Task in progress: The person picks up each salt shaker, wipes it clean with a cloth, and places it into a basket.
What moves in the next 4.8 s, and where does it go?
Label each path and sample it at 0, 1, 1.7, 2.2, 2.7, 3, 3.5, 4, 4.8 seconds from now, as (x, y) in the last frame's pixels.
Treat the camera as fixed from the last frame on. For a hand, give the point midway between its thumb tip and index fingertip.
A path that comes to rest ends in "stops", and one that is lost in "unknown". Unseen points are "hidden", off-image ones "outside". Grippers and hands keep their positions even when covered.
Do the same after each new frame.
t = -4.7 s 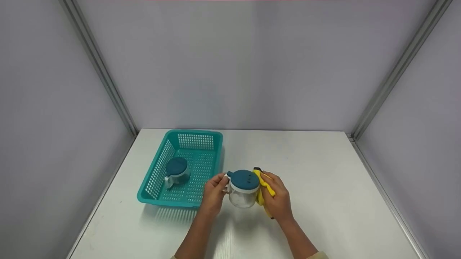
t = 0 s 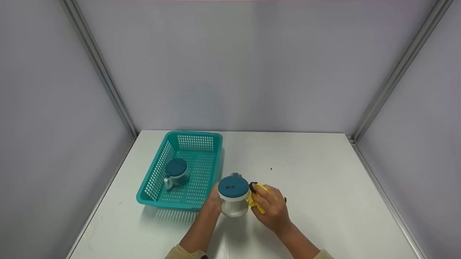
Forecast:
clear salt shaker with blue lid: hidden (235, 196) (236, 199) (235, 199) (238, 191) (239, 188) (239, 184) (248, 180) (255, 175)
yellow cloth with dark edge: (257, 196) (257, 195) (259, 192) (259, 193) (260, 197) (258, 197) (254, 202) (265, 194) (267, 192)
right hand: (250, 197) (248, 193) (251, 190) (251, 191) (255, 195) (254, 197) (245, 202) (257, 193) (262, 189)

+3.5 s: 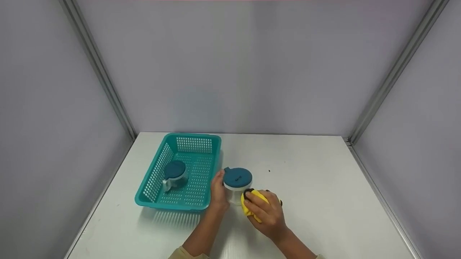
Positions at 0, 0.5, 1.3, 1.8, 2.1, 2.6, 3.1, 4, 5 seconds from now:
clear salt shaker with blue lid: (238, 186) (247, 181) (254, 176) (250, 178) (249, 180) (251, 183) (251, 195) (252, 190) (250, 191)
yellow cloth with dark edge: (253, 203) (264, 195) (265, 193) (260, 196) (260, 194) (256, 189) (251, 187) (267, 181) (267, 187)
left hand: (225, 170) (230, 170) (240, 180) (242, 188) (240, 190) (243, 193) (245, 196) (242, 195) (240, 189)
right hand: (244, 203) (256, 194) (260, 190) (254, 194) (255, 192) (251, 189) (245, 184) (265, 169) (271, 175)

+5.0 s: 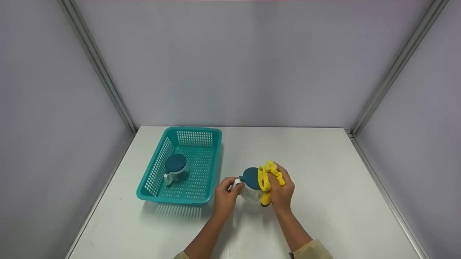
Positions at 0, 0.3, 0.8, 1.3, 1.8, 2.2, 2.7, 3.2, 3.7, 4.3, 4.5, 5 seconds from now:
yellow cloth with dark edge: (268, 180) (265, 179) (259, 178) (254, 175) (252, 172) (258, 171) (267, 170) (270, 175) (267, 176) (269, 172) stops
right hand: (272, 168) (267, 171) (258, 173) (250, 169) (247, 167) (252, 162) (264, 158) (271, 161) (271, 164) stops

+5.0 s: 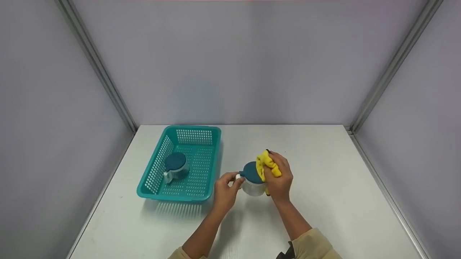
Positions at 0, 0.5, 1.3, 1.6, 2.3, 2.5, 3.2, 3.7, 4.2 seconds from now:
clear salt shaker with blue lid: (253, 178) (252, 179) (249, 179) (246, 179) (246, 175) (247, 171) stops
yellow cloth with dark edge: (267, 166) (264, 167) (261, 171) (257, 175) (255, 179) (255, 182) (251, 188) (250, 190) (253, 186)
left hand: (242, 177) (243, 179) (241, 177) (239, 177) (236, 177) (235, 175) (232, 171) stops
right hand: (266, 160) (264, 163) (254, 170) (248, 176) (243, 182) (242, 184) (237, 193) (236, 195) (238, 190)

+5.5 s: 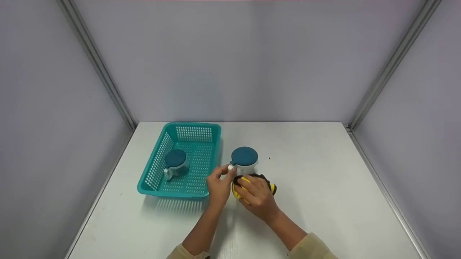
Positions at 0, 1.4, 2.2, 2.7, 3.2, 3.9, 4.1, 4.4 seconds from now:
yellow cloth with dark edge: (249, 185) (259, 170) (249, 182) (254, 176) (257, 178) (264, 172) stops
right hand: (235, 188) (257, 169) (246, 181) (252, 174) (254, 176) (264, 168) stops

